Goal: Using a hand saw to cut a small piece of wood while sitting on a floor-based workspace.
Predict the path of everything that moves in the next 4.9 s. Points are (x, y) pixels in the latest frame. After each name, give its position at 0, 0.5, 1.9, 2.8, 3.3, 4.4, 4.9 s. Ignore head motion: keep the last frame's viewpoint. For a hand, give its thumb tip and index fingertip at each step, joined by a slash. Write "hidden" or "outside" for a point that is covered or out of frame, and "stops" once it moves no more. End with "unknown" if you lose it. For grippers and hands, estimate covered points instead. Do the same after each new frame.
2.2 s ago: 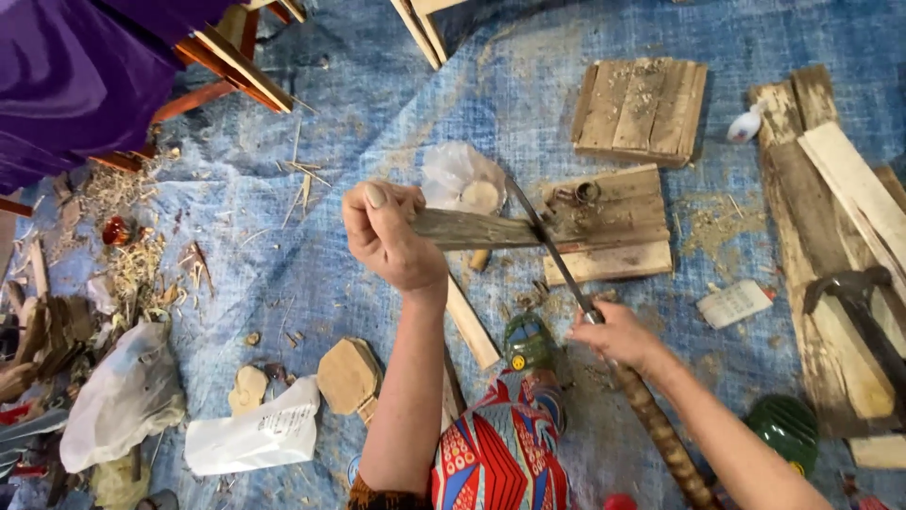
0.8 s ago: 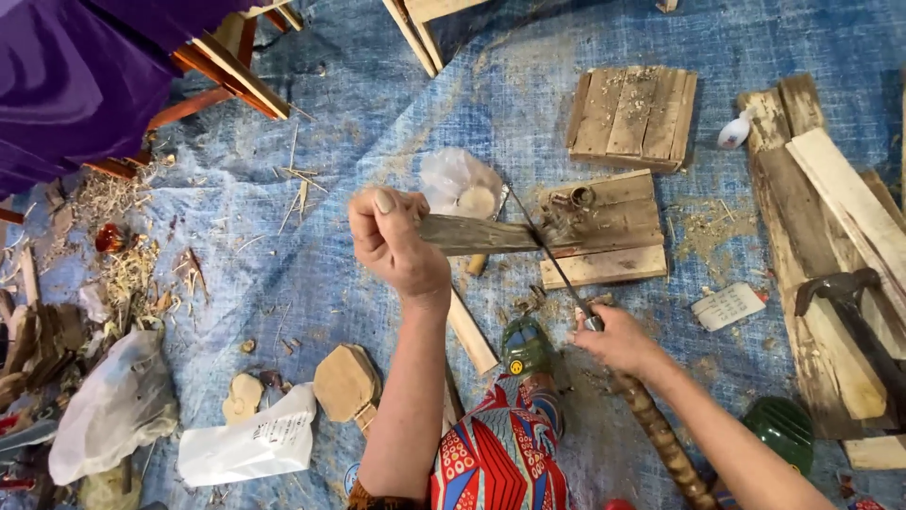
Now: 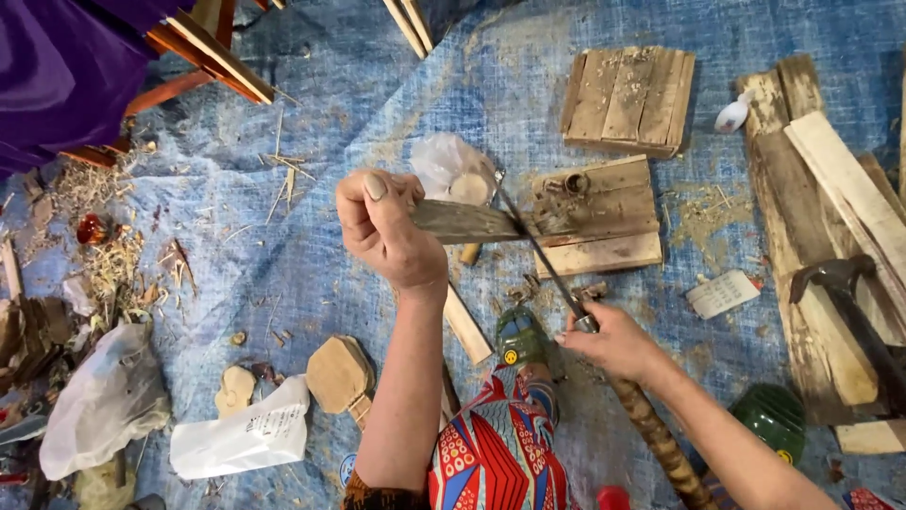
long weathered wooden slat: (478, 224) (477, 227) (438, 237) (463, 215) (393, 222) (588, 247) (584, 251)
hooked knife with long wooden handle: (582, 317) (581, 322) (643, 283) (657, 296) (673, 302) (630, 346) (614, 348)
left hand: (369, 181)/(394, 196) (375, 183)/(398, 201) (413, 231)/(402, 225) (463, 215)/(456, 199) (257, 184)/(269, 143) (494, 174)/(508, 191) (468, 178)/(473, 192)
right hand: (563, 340)/(569, 337) (562, 344)/(569, 342) (645, 276)/(660, 246) (670, 304)/(672, 298) (682, 295)/(700, 277) (609, 372)/(617, 368) (591, 374)/(601, 365)

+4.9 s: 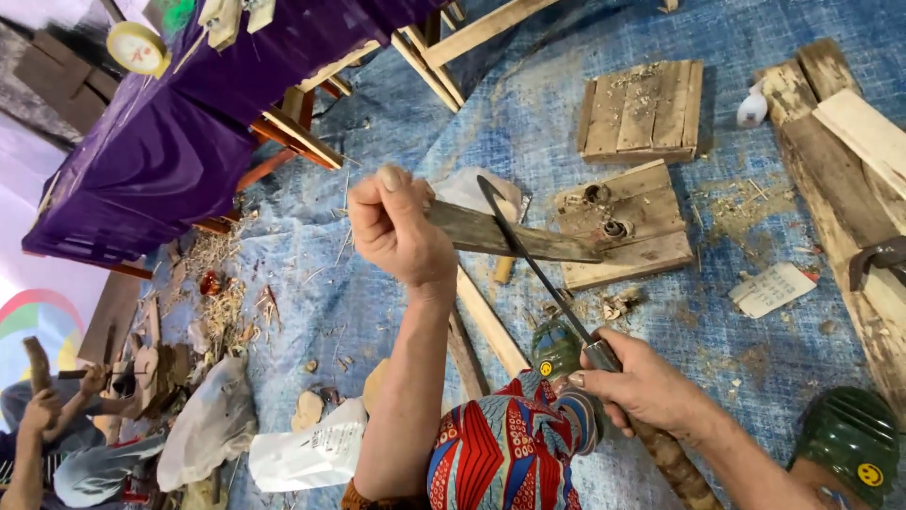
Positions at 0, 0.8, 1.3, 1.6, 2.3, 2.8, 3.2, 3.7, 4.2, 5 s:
long weathered wooden slat: (507, 238) (502, 248) (511, 255) (515, 252) (516, 247) (511, 254) (517, 253) (520, 257) (519, 262) (510, 262)
hooked knife with long wooden handle: (597, 350) (573, 367) (580, 371) (580, 363) (585, 362) (608, 342) (589, 370) (592, 369) (587, 368) (583, 366)
left hand: (389, 180)/(401, 193) (392, 205)/(404, 215) (410, 207)/(418, 219) (408, 204)/(417, 214) (408, 189)/(418, 217) (414, 194)/(424, 223) (418, 200)/(424, 215) (427, 204)/(433, 223) (424, 207)/(432, 228) (414, 202)/(423, 226)
right hand: (574, 377)/(587, 370) (555, 401)/(558, 388) (565, 405)/(564, 387) (560, 393)/(567, 384) (563, 390)/(568, 384) (592, 367)/(597, 361) (570, 401)/(575, 389) (573, 399)/(578, 386) (566, 394)/(576, 389) (566, 393)/(566, 382)

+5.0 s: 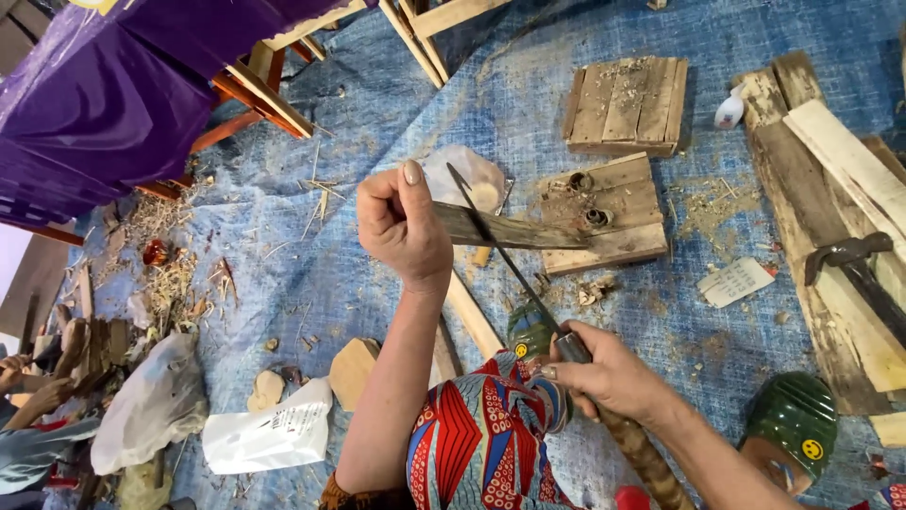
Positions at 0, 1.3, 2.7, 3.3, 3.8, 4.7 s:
hooked knife with long wooden handle: (568, 344) (578, 345) (578, 357) (577, 361) (578, 353) (580, 340)
left hand: (408, 166)/(416, 192) (420, 168)/(426, 192) (430, 176)/(435, 203) (429, 174)/(435, 199) (428, 174)/(431, 196) (420, 173)/(426, 197)
right hand: (551, 371)/(551, 360) (561, 371)/(566, 368) (558, 385)/(561, 383) (555, 388)/(556, 384) (560, 382)/(562, 378) (564, 364)/(575, 364)

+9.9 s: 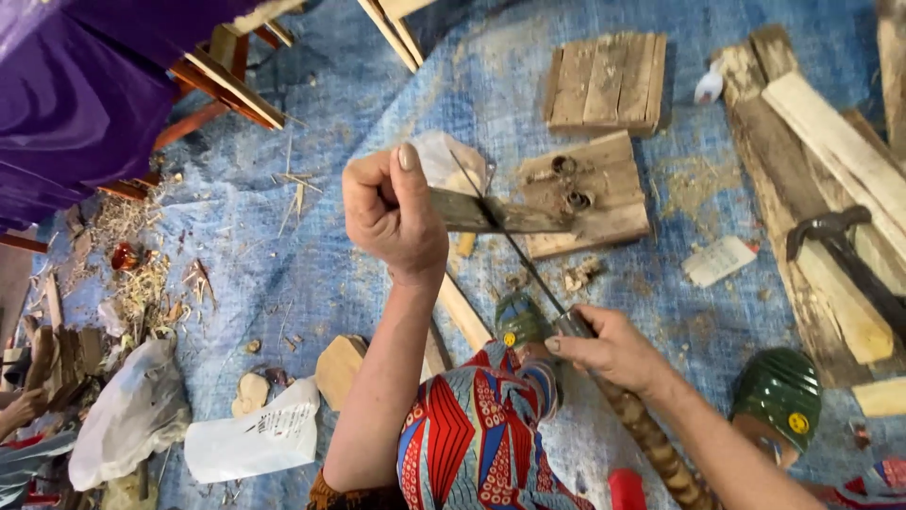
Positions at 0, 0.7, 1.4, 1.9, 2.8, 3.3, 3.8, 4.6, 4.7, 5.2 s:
long weathered wooden slat: (491, 215) (490, 219) (455, 186) (463, 179) (458, 174) (461, 177) stops
hooked knife with long wooden handle: (569, 323) (571, 320) (556, 290) (559, 280) (556, 280) (550, 306) (555, 304) (558, 289) stops
left hand: (400, 150)/(409, 175) (396, 154)/(401, 167) (383, 127)/(398, 134) (393, 130)/(408, 140) (381, 134)/(405, 148) (387, 139)/(403, 153) (393, 140)/(412, 155) (378, 136)/(397, 150) (376, 141)/(397, 154) (388, 141)/(404, 156)
right hand: (554, 346)/(564, 347) (556, 343)/(566, 342) (533, 307)/(541, 304) (538, 299)/(546, 297) (534, 301)/(543, 297) (529, 324)/(536, 320) (535, 321)/(542, 320) (534, 310)/(547, 308) (534, 308)/(547, 308) (541, 314)/(552, 314)

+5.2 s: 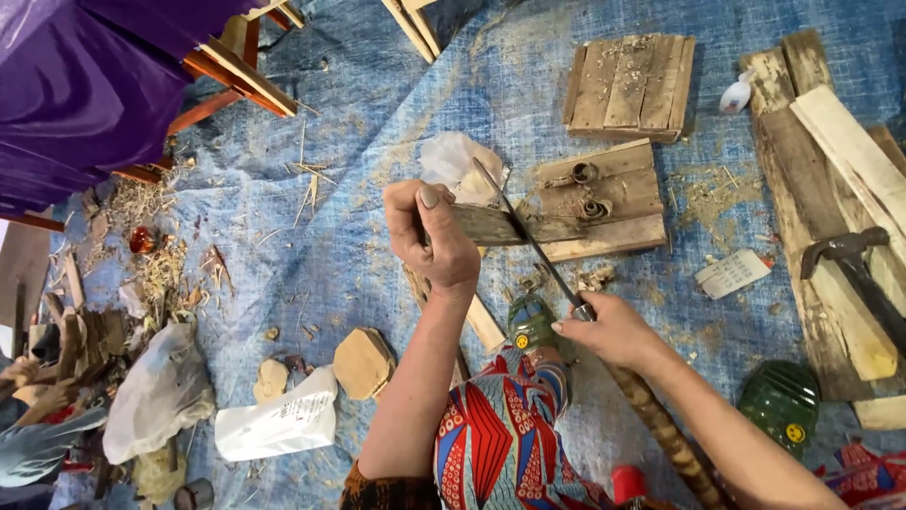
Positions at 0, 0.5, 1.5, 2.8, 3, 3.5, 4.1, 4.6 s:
long weathered wooden slat: (498, 227) (494, 224) (501, 203) (495, 206) stops
left hand: (424, 188)/(438, 199) (426, 184)/(441, 196) (428, 161)/(451, 174) (405, 167)/(428, 181) (409, 170)/(427, 184) (400, 174)/(424, 185) (407, 175)/(428, 187) (401, 170)/(426, 182)
right hand: (560, 332)/(570, 331) (556, 326)/(572, 326) (555, 315)/(565, 318) (552, 312)/(565, 316) (551, 320)/(561, 320) (547, 317)/(562, 317) (556, 319)/(566, 319) (555, 319)/(572, 322)

